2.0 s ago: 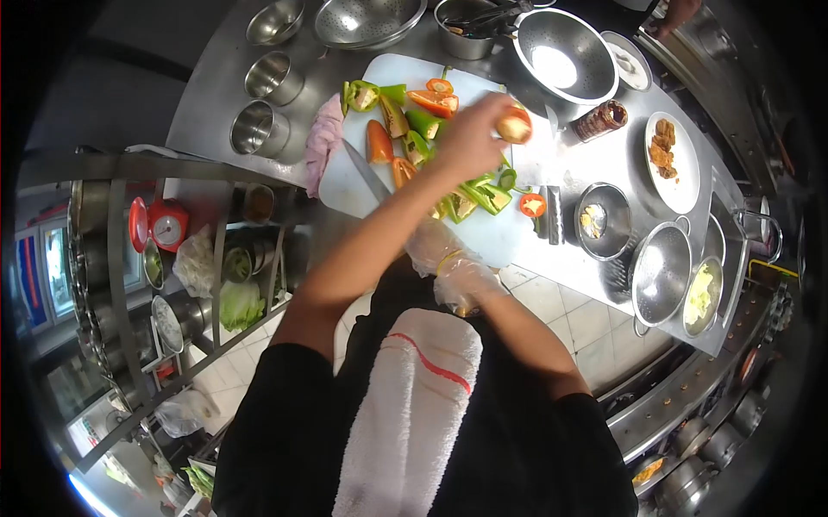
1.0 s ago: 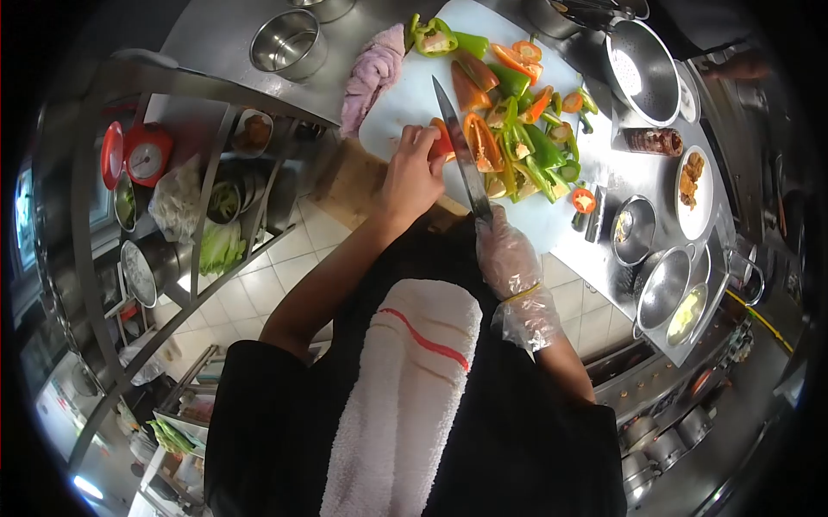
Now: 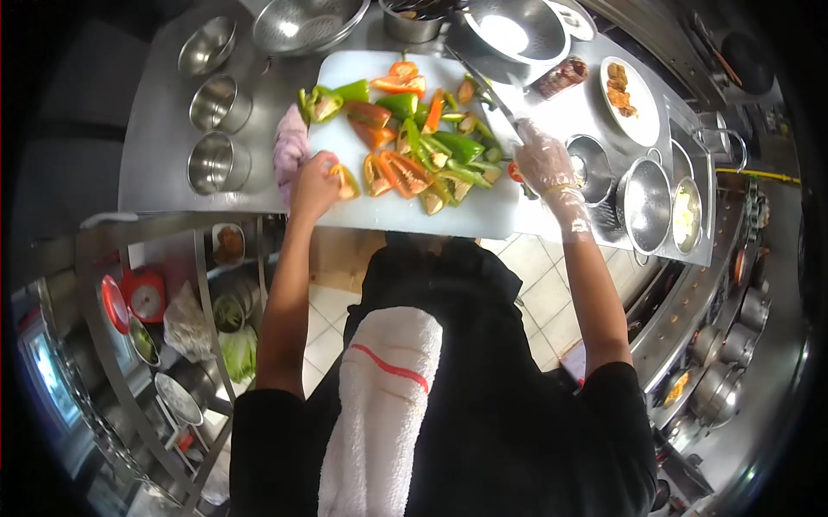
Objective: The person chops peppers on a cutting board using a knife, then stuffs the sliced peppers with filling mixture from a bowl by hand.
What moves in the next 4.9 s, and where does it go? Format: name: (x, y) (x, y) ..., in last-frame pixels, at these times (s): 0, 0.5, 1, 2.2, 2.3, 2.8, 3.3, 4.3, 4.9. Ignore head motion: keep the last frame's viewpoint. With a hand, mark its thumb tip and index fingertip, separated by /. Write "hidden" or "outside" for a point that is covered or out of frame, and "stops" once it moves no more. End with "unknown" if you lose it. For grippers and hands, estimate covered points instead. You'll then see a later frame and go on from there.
yellow-handled knife: (499, 106) (529, 122) (534, 115) stops
short orange pepper piece: (344, 182) (439, 164) (582, 160) (326, 147) stops
small green pepper piece: (307, 105) (307, 105) (307, 105) (307, 105) (307, 105) (297, 105) (306, 107) (326, 112) (326, 112)
wide green pepper piece: (325, 105) (325, 105) (325, 105) (325, 105) (325, 105) (342, 68) (561, 108) (586, 142) (589, 133)
left hand: (335, 174)/(333, 158) (426, 163)/(422, 153) (581, 157)/(581, 152) (302, 158)/(295, 143) (287, 137)/(278, 115) (286, 99)/(284, 89) (341, 95)/(359, 73) (595, 124)/(593, 130) (588, 124)/(584, 117)
right hand: (520, 141)/(523, 123) (547, 156)/(552, 135) (595, 165)/(593, 162) (487, 88)/(474, 77) (385, 95)/(374, 79) (343, 83)/(341, 61) (564, 121)/(549, 93) (598, 145)/(598, 138) (608, 145)/(609, 138)

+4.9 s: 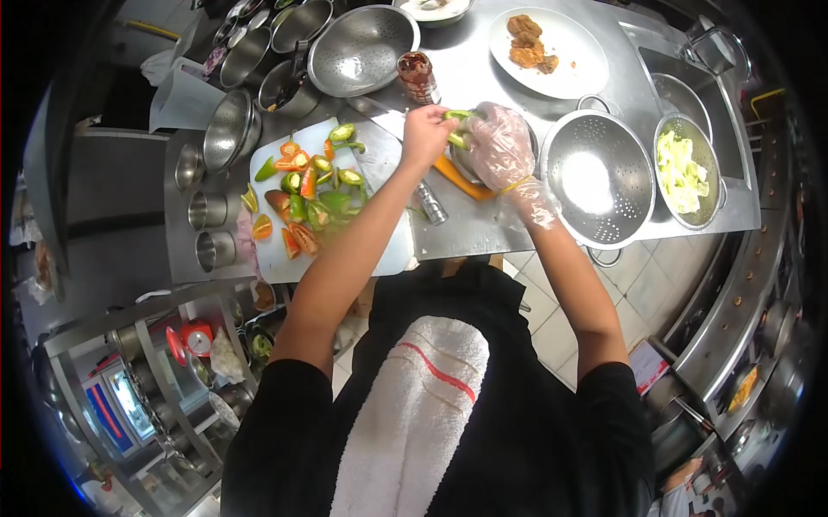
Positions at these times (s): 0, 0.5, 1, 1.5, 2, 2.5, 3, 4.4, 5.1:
steel cleaver: (386, 155) (386, 155) (386, 155) (386, 155) (386, 155) (386, 155) (386, 155) (222, 249) (222, 229)
wide green pepper piece: (458, 127) (466, 111) (253, 196) stops
long orange pepper half: (292, 162) (292, 162) (292, 162) (283, 155) (478, 133) (414, 148) (410, 264) (217, 256) (207, 260)
left hand: (456, 116)/(454, 108) (450, 112)/(443, 105) (249, 196)/(241, 187) (254, 170)/(249, 161) (472, 113)/(476, 114) (392, 136)/(401, 134) (393, 252)/(400, 250) (203, 259)/(202, 252) (195, 260)/(196, 255)
right hand: (471, 132)/(471, 121) (486, 128)/(489, 123) (304, 144)/(293, 146) (288, 165)/(284, 158) (460, 146)/(473, 143) (496, 119)/(498, 103) (497, 137)/(495, 125) (255, 300)/(241, 267) (260, 282)/(250, 266)

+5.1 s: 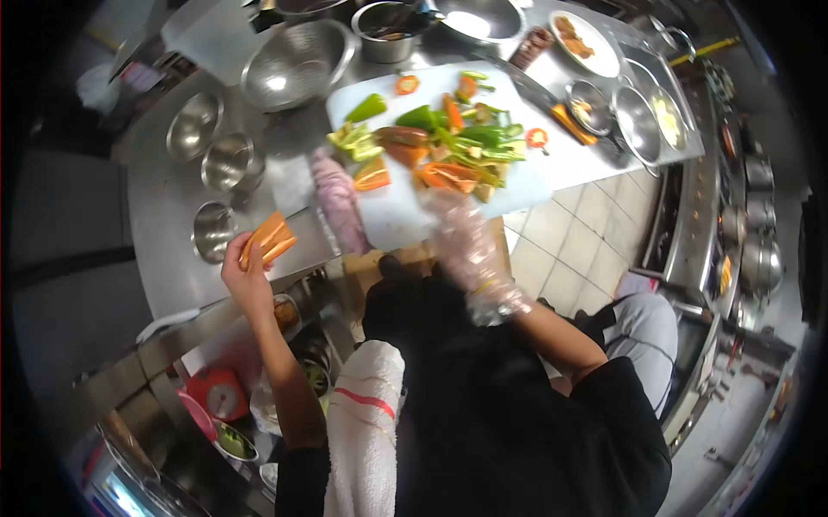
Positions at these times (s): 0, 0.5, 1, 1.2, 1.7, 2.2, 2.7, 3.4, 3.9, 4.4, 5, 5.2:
small steel bowl with pale pieces: (590, 107) (590, 102) (580, 154) (589, 149) (568, 156) stops
long orange pepper half: (268, 240) (521, 182) (548, 161) (573, 146) (581, 128) (369, 196) stops
large red-orange pepper pieces: (402, 143) (402, 143) (402, 143) (402, 143) (402, 143) (402, 143) (412, 111) (529, 92) (535, 109) (519, 106) (542, 105) (540, 101)
left hand: (254, 238)/(252, 230) (518, 169)/(516, 161) (548, 157)/(540, 150) (576, 141)/(567, 131) (577, 137)/(582, 121) (365, 221)/(350, 213) (414, 145)/(392, 126) (547, 87)/(554, 90) (554, 107)/(561, 116) (514, 102)/(531, 111) (564, 103)/(565, 109) (567, 97)/(563, 99)
right hand: (439, 223)/(431, 198) (598, 118)/(596, 109) (602, 182)/(595, 169) (615, 164)/(612, 149) (598, 151)/(594, 148) (469, 125)/(454, 121) (435, 94)/(424, 94) (579, 118)/(569, 112) (582, 152)/(579, 148) (596, 138)/(591, 128) (588, 152)/(586, 146) (586, 151)/(580, 147)

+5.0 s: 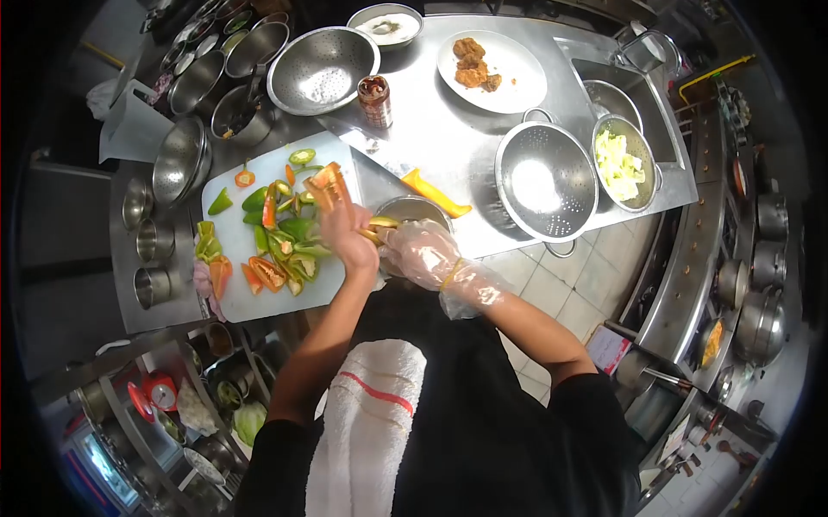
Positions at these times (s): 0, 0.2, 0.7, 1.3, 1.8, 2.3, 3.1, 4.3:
large red-orange pepper pieces: (336, 194) (341, 187) (367, 208) (376, 243) (383, 230) (227, 221) (220, 225) (220, 225)
green pepper half: (255, 199) (255, 199) (255, 199) (255, 199) (255, 199) (255, 199) (255, 199) (394, 210)
left hand: (336, 197)/(343, 203) (343, 187)/(349, 186) (365, 218)/(357, 227) (365, 244)/(357, 249) (377, 241)/(370, 244) (217, 231)/(221, 235) (219, 184)/(223, 168) (378, 224)/(381, 188)
right hand: (393, 249)/(394, 240) (396, 244)/(395, 238) (376, 201)/(368, 175) (390, 235)/(389, 231) (395, 244)/(393, 241) (408, 226)/(403, 220) (413, 232)/(409, 222) (394, 207)/(386, 190)

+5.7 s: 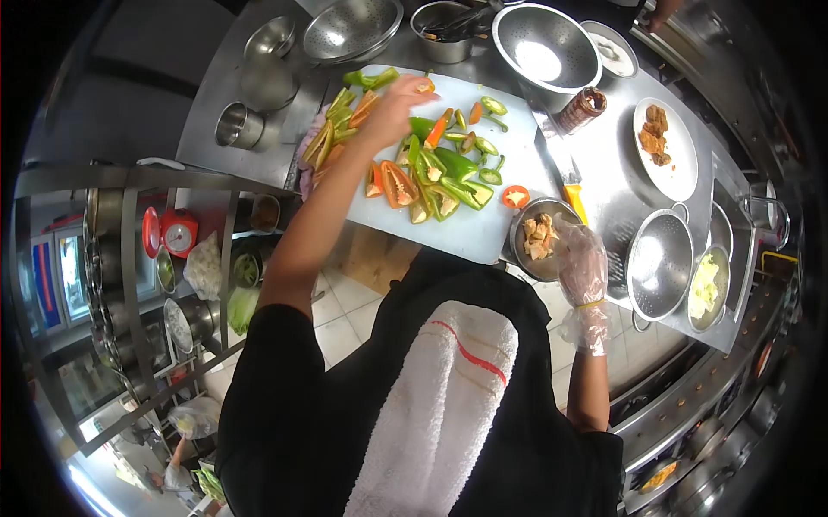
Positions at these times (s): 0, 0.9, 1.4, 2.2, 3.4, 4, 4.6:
narrow orange pepper strip: (436, 132) (557, 198) (552, 201) (358, 96) hidden (354, 92) (354, 92)
tapered green pepper piece: (422, 128) (422, 128) (422, 128) (422, 128) (528, 216) (389, 116) (401, 89)
left hand: (408, 105)/(431, 89) (563, 197)/(560, 193) (549, 202)/(549, 196) (378, 117)/(391, 92) (525, 212)/(538, 208) (385, 118)/(392, 102) (401, 131)/(412, 121)
right hand: (558, 238)/(560, 220) (568, 222)/(574, 208) (579, 229)/(580, 230) (567, 244)/(570, 226) (571, 232)/(561, 216) (558, 239)/(558, 232) (558, 240)/(558, 229)

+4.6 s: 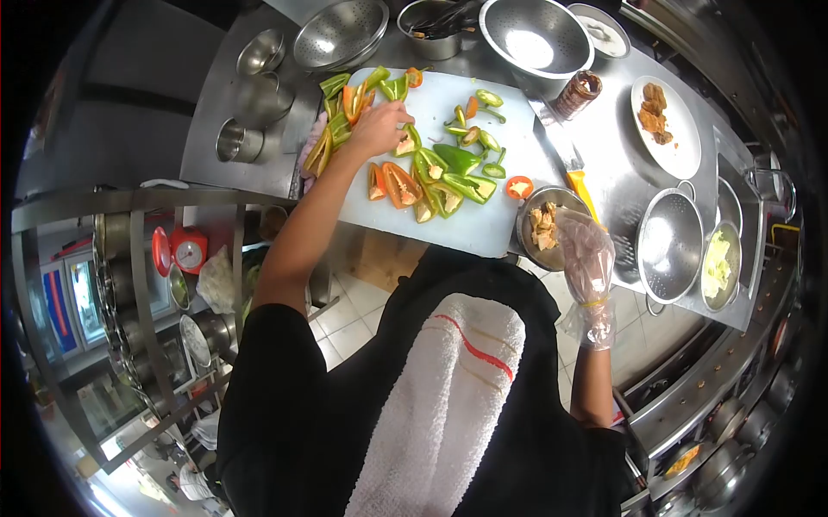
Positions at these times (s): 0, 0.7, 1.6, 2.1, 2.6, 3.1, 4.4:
hollow green pepper piece: (406, 140) (555, 195) (561, 211) (416, 127) (396, 108) stops
hollow green pepper piece: (431, 165) (431, 165) (431, 165) (431, 165) (433, 164) (529, 196) (383, 117)
left hand: (399, 131)/(409, 121) (555, 204)/(549, 192) (548, 216)/(552, 197) (413, 130)/(406, 118) (422, 151)/(425, 140) (527, 192)/(530, 180) (383, 128)/(392, 103)
right hand: (564, 228)/(563, 217) (566, 199)/(573, 192) (552, 232)/(546, 222) (566, 229)/(569, 231) (573, 236)/(570, 211) (543, 213)/(547, 188) (554, 231)/(553, 217)

